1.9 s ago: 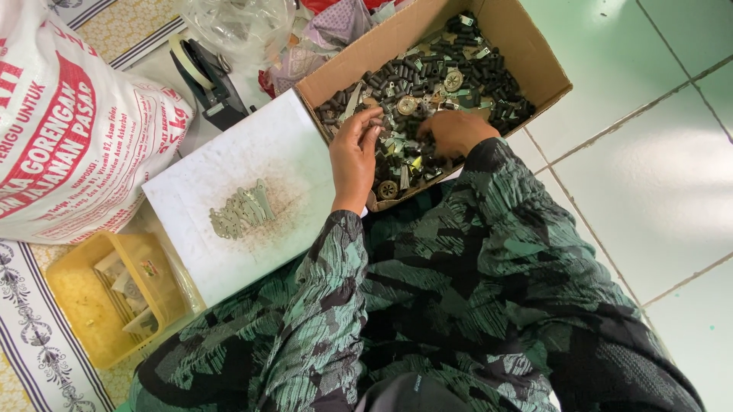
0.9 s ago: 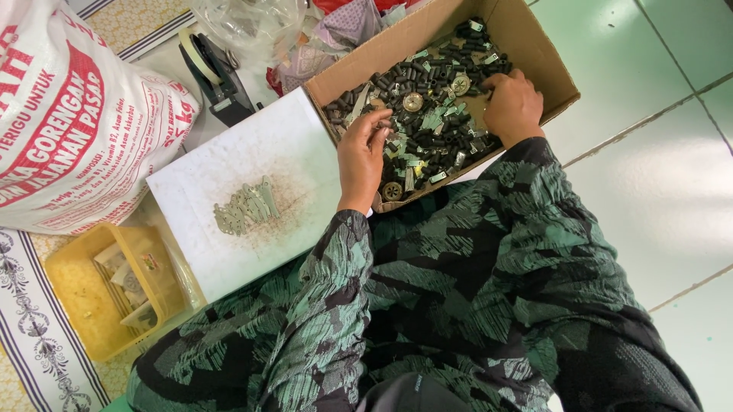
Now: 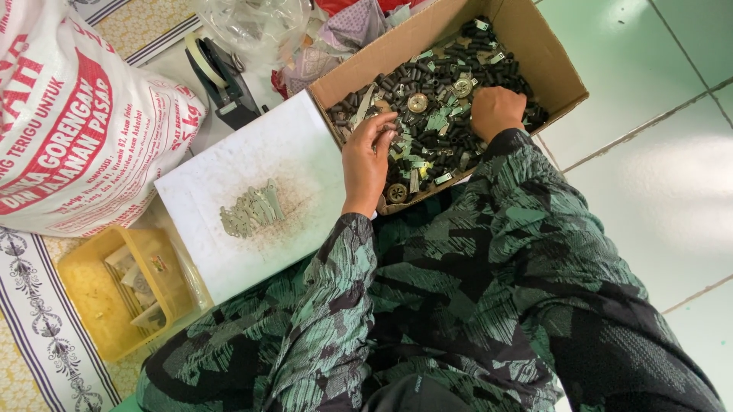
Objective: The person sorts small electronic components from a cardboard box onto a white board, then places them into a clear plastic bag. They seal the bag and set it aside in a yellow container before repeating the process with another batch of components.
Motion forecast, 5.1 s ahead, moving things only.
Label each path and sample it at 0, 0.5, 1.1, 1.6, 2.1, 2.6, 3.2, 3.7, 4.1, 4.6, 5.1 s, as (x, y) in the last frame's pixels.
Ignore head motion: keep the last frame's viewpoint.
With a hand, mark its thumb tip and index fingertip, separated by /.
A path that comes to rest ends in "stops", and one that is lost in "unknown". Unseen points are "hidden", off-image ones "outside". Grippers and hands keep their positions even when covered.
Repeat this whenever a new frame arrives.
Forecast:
clear plastic bag: (183, 259) (183, 259) (183, 259) (183, 259) (183, 259) (183, 259) (183, 259) (183, 259) (183, 259) (164, 293) (152, 366)
small flat metal piece: (476, 96) (486, 87) (299, 265) (272, 256) (276, 209) (267, 215) (233, 238) hidden hidden hidden hidden
left hand: (390, 130)/(395, 111) (386, 131)/(386, 112) (293, 265)/(282, 244) (231, 285)/(214, 263) (269, 279)/(248, 255) (275, 278)/(255, 248) (103, 325)/(93, 323) (24, 381)/(16, 371) (9, 384)/outside (20, 381)/outside (85, 390)/(124, 323)
right hand: (480, 106)/(485, 116) (487, 98)/(491, 86) (304, 279)/(307, 267) (265, 269)/(274, 255) (275, 207)/(282, 197) (270, 218)/(273, 202) (235, 236)/(239, 219) (189, 293)/(176, 277) (223, 267)/(212, 258) (152, 281)/(156, 278) (166, 385)/(161, 378)

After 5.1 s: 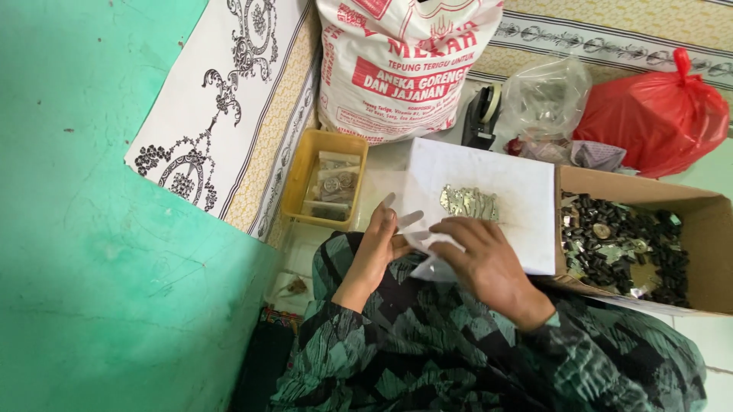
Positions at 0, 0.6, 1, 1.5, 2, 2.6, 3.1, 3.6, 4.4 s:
clear plastic bag: (421, 235) (526, 341) (607, 345) (588, 303) (566, 324) (493, 281) (452, 189) (457, 202) (456, 197)
bunch of flat metal pieces: hidden hidden hidden hidden hidden hidden (497, 212) (486, 206) (500, 181)
left hand: (392, 212)/(394, 197) (522, 350)/(521, 289) (538, 411)/(546, 383) (572, 315)/(547, 250) (563, 306)/(559, 300) (505, 246)/(492, 242) (428, 183)/(425, 186) (439, 195)/(434, 195) (444, 201)/(442, 194)
right hand: (440, 252)/(430, 246) (578, 327)/(554, 297) (695, 313)/(685, 318) (612, 315)/(605, 313) (603, 308)/(593, 307) (515, 310)/(523, 285) (505, 242)/(516, 231) (478, 214)/(490, 208) (500, 185)/(504, 176)

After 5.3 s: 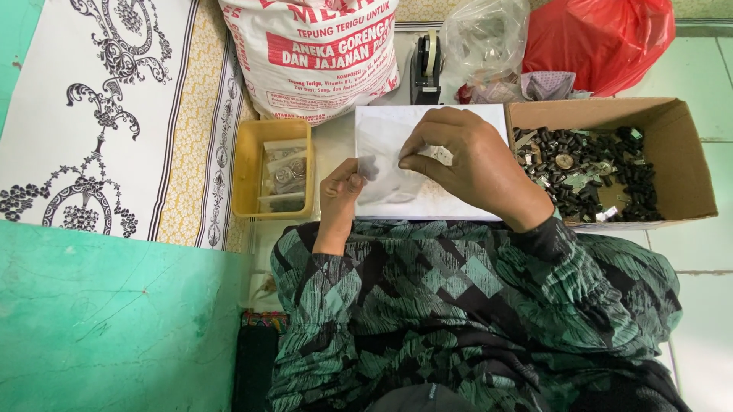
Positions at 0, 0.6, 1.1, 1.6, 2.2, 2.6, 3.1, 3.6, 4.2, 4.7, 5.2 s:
clear plastic bag: (389, 172) (395, 184) (402, 183) (403, 182) (403, 190) (402, 194) (395, 199) (395, 203) (392, 193) (393, 175) (381, 159)
bunch of flat metal pieces: hidden (436, 167) (438, 162) (443, 156) (479, 116) (422, 145) (393, 170) (398, 185) hidden hidden hidden
left hand: (362, 168)/(376, 165) (375, 166)/(380, 163) (377, 167)/(383, 170) (385, 175)/(382, 172) (390, 179)/(384, 173) (386, 180)/(381, 171) (389, 184)/(383, 172) (387, 180)/(384, 171) (375, 172)/(378, 170) (370, 154)/(375, 151) (366, 147)/(364, 147)
right hand: (399, 161)/(407, 158) (424, 136)/(427, 120) (436, 169)/(442, 158) (449, 163)/(449, 153) (481, 122)/(489, 96) (431, 153)/(422, 126) (407, 173)/(395, 163) (412, 173)/(406, 168) (398, 180)/(404, 139) (409, 152)/(412, 141) (398, 174)/(433, 151)

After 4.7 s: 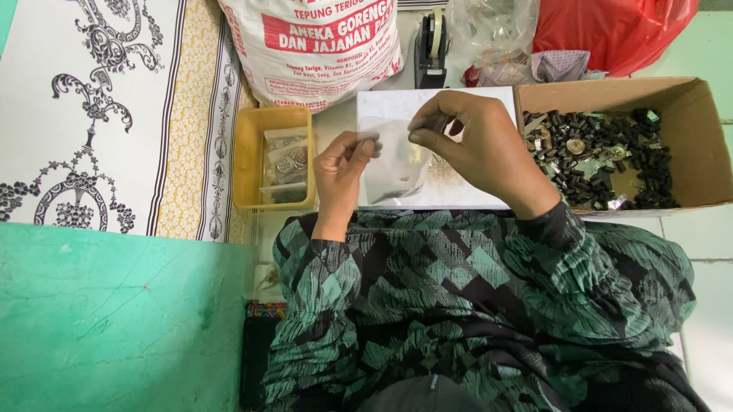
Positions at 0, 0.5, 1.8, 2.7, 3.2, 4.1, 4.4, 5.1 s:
clear plastic bag: (395, 162) (383, 146) (414, 161) (393, 169) (391, 174) (371, 156) (376, 158) (423, 154)
bunch of flat metal pieces: hidden (420, 148) (476, 124) (403, 135) hidden hidden hidden hidden
bunch of flat metal pieces: hidden hidden hidden hidden (436, 151) (427, 140) (427, 145) (470, 137)
left hand: (372, 141)/(376, 138) (367, 133)/(365, 133) (393, 136)/(388, 129) (392, 141)/(386, 136) (386, 142)/(381, 137) (355, 147)/(360, 147) (362, 144)/(366, 143) (402, 137)/(404, 132)
right hand: (412, 138)/(415, 127) (401, 161)/(437, 136) (479, 123)/(480, 115) (418, 131)/(417, 126) (400, 162)/(410, 139) (424, 151)/(439, 133) (428, 155)/(431, 142) (464, 137)/(471, 129)

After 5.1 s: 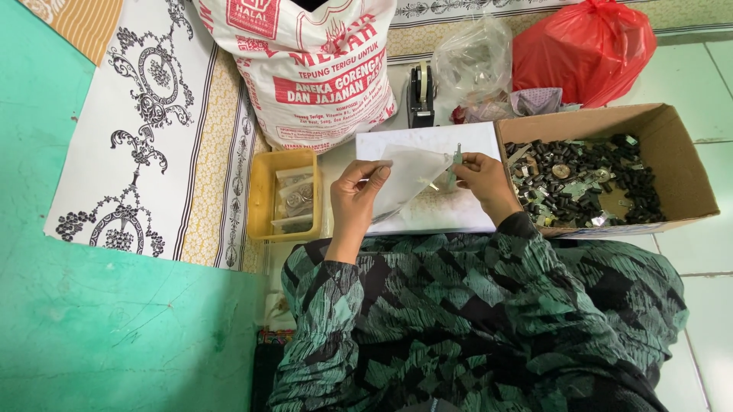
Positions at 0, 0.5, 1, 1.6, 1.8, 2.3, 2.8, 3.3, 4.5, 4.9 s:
clear plastic bag: (407, 180) (409, 183) (408, 183) (403, 189) (399, 191) (399, 190) (383, 186) (359, 181) (387, 187) (390, 184)
bunch of flat metal pieces: (456, 166) (461, 157) (449, 147) (420, 162) (411, 173) (406, 177) hidden hidden hidden hidden
small flat metal piece: (432, 185) (432, 185) (432, 185) hidden hidden hidden hidden (423, 180) (429, 181) (437, 149)
left hand: (388, 167)/(389, 163) (395, 171)/(395, 168) (395, 174)/(391, 169) (398, 175)/(395, 170) (393, 174)/(392, 169) (393, 175)/(392, 170) (381, 176)/(376, 171) (334, 172)/(340, 167) (368, 174)/(368, 169) (372, 176)/(370, 173)
right hand: (451, 167)/(458, 160) (455, 162)/(457, 154) (449, 144)/(463, 111) (422, 161)/(418, 150) (418, 171)/(410, 163) (412, 169)/(400, 163) (403, 175)/(413, 171) (427, 193)/(433, 177) (429, 187)/(425, 177) (440, 143)/(451, 135)

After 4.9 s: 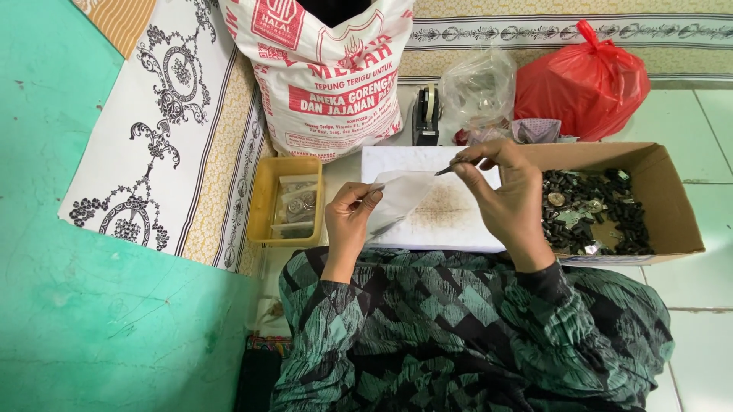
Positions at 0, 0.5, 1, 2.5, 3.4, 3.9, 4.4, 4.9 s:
clear plastic bag: (399, 199) (390, 203) (412, 198) (428, 221) (434, 226) (422, 187) (442, 198) (452, 194)
left hand: (382, 190)/(380, 187) (373, 193)/(373, 190) (382, 200)/(399, 194) (406, 201)/(409, 195) (420, 226)/(404, 200) (429, 207)/(411, 184) (434, 218)/(428, 188) (435, 218)/(431, 189)
right hand: (453, 165)/(464, 157) (415, 179)/(419, 154) (407, 194)/(420, 187) (452, 227)/(456, 216) (465, 231)/(465, 217) (454, 226)/(466, 208) (449, 211)/(456, 206) (457, 218)/(467, 198)

